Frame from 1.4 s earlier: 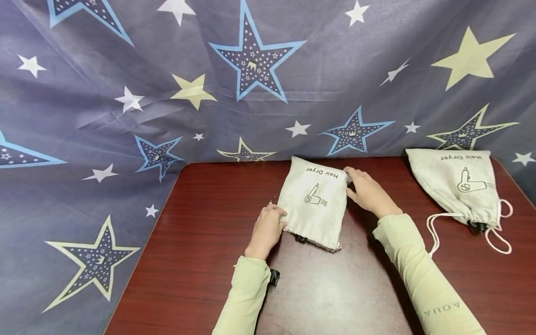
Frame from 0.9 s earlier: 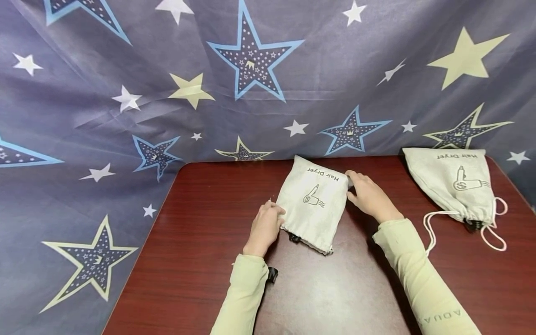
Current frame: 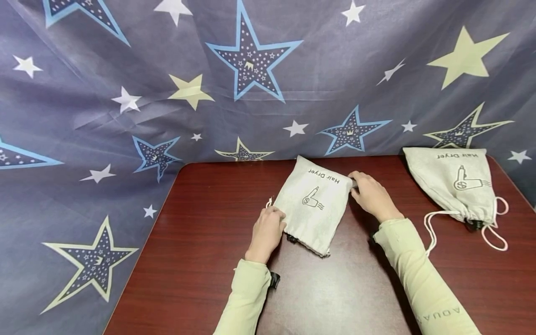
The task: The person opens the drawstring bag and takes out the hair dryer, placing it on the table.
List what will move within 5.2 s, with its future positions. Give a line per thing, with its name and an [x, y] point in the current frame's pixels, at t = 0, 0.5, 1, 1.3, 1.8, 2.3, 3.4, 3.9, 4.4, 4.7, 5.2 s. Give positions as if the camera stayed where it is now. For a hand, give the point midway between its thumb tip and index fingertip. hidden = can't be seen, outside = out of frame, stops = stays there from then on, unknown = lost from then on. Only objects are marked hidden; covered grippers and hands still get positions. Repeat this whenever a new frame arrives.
left hand: [279, 218] [278, 215] [277, 210] [277, 209] [277, 207] [277, 203] [270, 224] stops
right hand: [343, 183] [346, 185] [349, 189] [352, 193] [354, 198] [355, 201] [354, 198] [353, 200] [356, 201] stops

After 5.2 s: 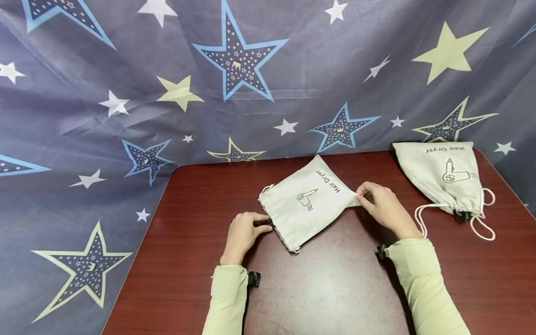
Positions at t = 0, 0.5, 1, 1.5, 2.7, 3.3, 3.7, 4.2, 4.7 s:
left hand: [265, 221] [262, 220] [257, 220] [265, 220] [259, 220] [254, 220] [260, 222] stops
right hand: [350, 196] [352, 195] [353, 196] [344, 194] [351, 194] [350, 191] [339, 181] [335, 183] [341, 182]

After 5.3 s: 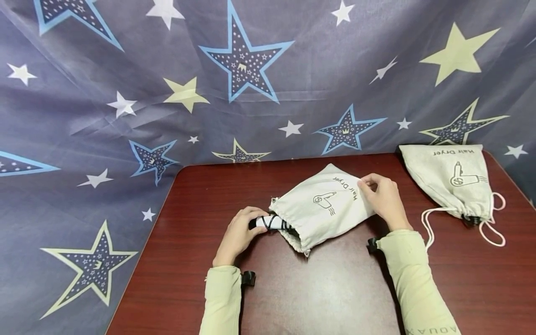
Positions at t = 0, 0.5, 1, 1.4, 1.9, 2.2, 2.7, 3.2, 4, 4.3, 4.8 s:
cream drawstring hair dryer bag: [322, 206] [324, 206] [323, 208] [321, 209] [323, 208] [325, 207] [331, 205] stops
left hand: [261, 222] [258, 221] [259, 222] [263, 220] [267, 219] [265, 219] [263, 220] [277, 221] [269, 218] [268, 217] [273, 218]
right hand: [351, 182] [354, 183] [348, 179] [339, 178] [342, 178] [346, 176] [354, 175] [355, 185] [360, 182] stops

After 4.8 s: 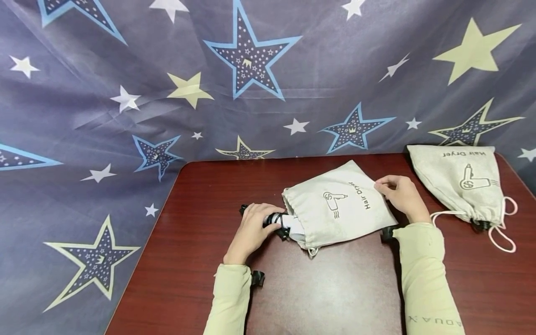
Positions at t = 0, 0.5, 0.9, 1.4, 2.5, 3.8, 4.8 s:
cream drawstring hair dryer bag: [338, 206] [339, 204] [342, 203] [344, 204] [347, 203] [355, 203] [347, 202]
white hair dryer with black cord: [287, 224] [286, 224] [285, 225] [284, 226] [281, 228] [277, 226] [273, 221]
left hand: [276, 218] [273, 218] [269, 218] [267, 220] [264, 225] [253, 223] [248, 222]
right hand: [367, 185] [371, 183] [373, 183] [376, 184] [377, 186] [383, 184] [373, 191]

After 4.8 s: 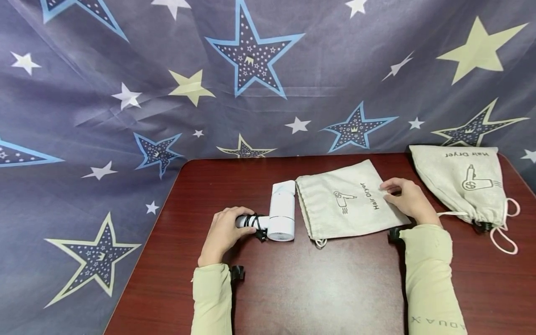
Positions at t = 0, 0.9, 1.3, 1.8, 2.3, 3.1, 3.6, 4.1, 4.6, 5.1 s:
cream drawstring hair dryer bag: [348, 202] [346, 202] [344, 202] [341, 202] [337, 201] [330, 201] [327, 202] [320, 204] [319, 203] [303, 207]
white hair dryer with black cord: [274, 220] [265, 204] [258, 197] [249, 193] [241, 190] [239, 189] [239, 189] [237, 186] [236, 186] [232, 185]
left hand: [248, 221] [244, 214] [239, 210] [233, 207] [227, 204] [227, 204] [224, 208] [225, 204] stops
right hand: [374, 191] [370, 192] [370, 192] [366, 192] [349, 190] [344, 199] [341, 206] [333, 205] [315, 220] [308, 224]

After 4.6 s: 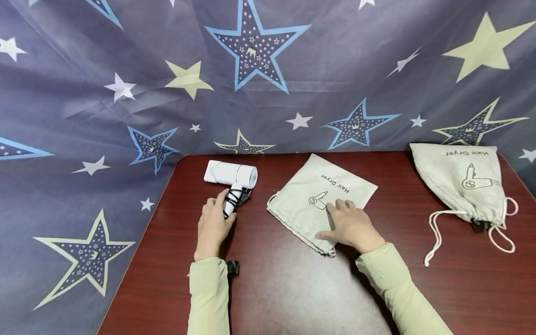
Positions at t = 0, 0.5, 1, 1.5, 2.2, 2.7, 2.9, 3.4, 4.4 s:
cream drawstring hair dryer bag: [319, 201] [303, 205] [294, 209] [293, 209] [294, 209] [294, 209] [293, 210] [291, 208] [282, 208]
left hand: [226, 201] [224, 198] [223, 199] [222, 200] [255, 197] [293, 199] [303, 201] [304, 213] [327, 206]
right hand: [315, 218] [308, 223] [304, 221] [302, 220] [322, 213] [350, 207] [356, 205] [375, 206] [422, 212]

